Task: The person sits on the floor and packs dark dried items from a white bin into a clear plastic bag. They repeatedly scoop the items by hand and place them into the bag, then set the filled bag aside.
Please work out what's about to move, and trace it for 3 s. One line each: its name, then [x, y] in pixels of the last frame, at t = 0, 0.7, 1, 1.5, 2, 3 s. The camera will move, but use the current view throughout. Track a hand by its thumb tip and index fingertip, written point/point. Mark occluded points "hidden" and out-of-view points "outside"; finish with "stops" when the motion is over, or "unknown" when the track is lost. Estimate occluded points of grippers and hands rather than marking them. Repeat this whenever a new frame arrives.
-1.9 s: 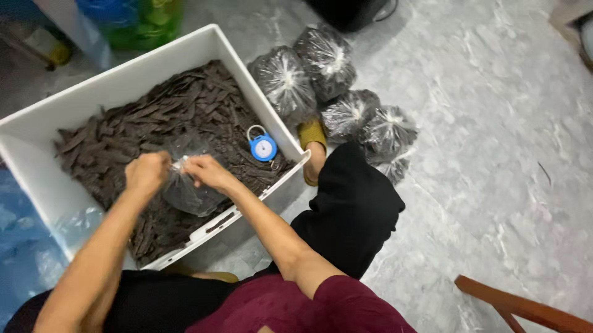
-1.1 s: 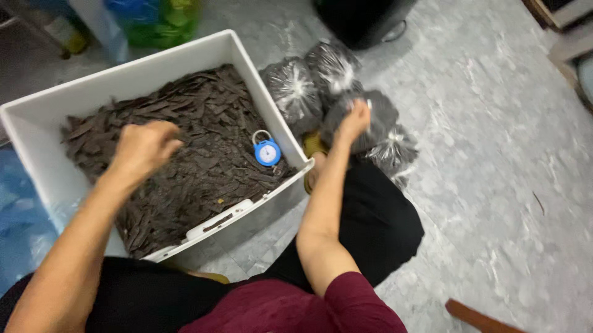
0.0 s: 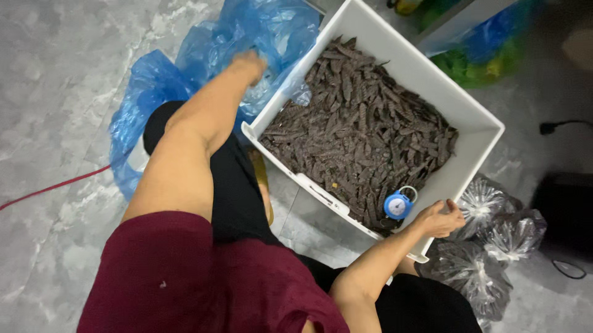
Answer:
clear plastic bag: hidden [406, 80] [445, 129] [417, 109] [429, 141] [418, 159]
left hand: [250, 84]/[255, 72] [395, 57]/[407, 58] [415, 149]/[459, 107] [402, 75]/[412, 64] [414, 133]/[416, 133] [370, 143]/[407, 112]
right hand: [442, 202]/[450, 202] [420, 146]/[449, 138] [425, 131]/[446, 130] [468, 185]/[463, 186] [426, 153]/[431, 138] [394, 175]/[450, 189]

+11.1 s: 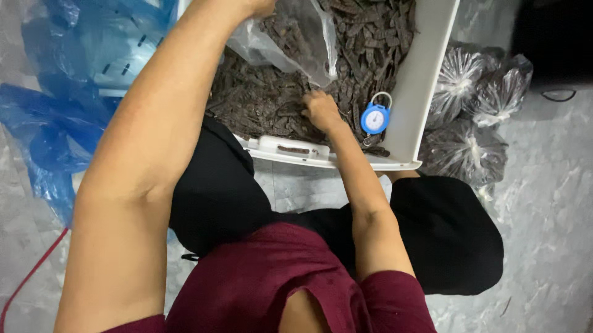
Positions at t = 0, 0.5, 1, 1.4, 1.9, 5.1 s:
handful of dark dried pods: hidden hidden hidden [280, 91] [354, 23] hidden
right hand: [301, 110]/[303, 95] [310, 75]/[315, 56] [311, 79]/[311, 69] [273, 101]/[274, 93] [351, 31]/[349, 23] [279, 106]/[279, 93]

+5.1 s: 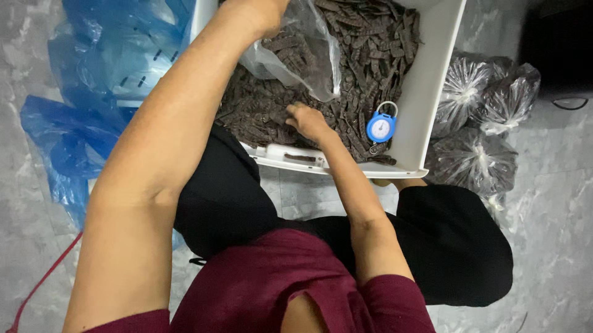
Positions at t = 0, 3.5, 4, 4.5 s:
right hand: [285, 121]/[286, 108] [301, 118]/[303, 92] [285, 122]/[283, 107] [271, 130]/[267, 125]

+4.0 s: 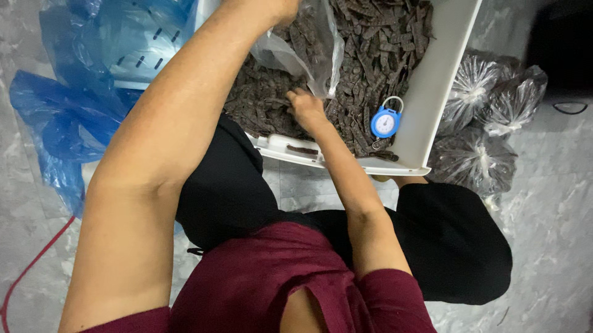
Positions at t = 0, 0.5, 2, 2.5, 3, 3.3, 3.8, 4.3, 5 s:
clear plastic bag: hidden hidden hidden hidden [346, 46] [345, 48] [344, 47] [331, 43] [336, 46]
handful of dark dried pods: hidden hidden hidden hidden hidden hidden [293, 100] [345, 35] hidden
right hand: [287, 109]/[286, 93] [274, 116]/[270, 110] [360, 38]/[372, 18] [283, 110]/[292, 89] [276, 87]/[290, 67] [275, 104]/[270, 90] [288, 99]/[288, 99] [355, 38]/[352, 24] [293, 89]/[306, 64]

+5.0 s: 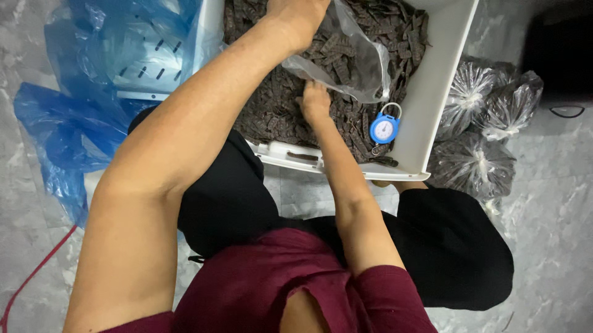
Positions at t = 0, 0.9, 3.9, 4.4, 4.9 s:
right hand: [293, 96]/[305, 72] [297, 101]/[294, 87] [301, 134]/[306, 117] [306, 122]/[313, 99] [297, 113]/[302, 99]

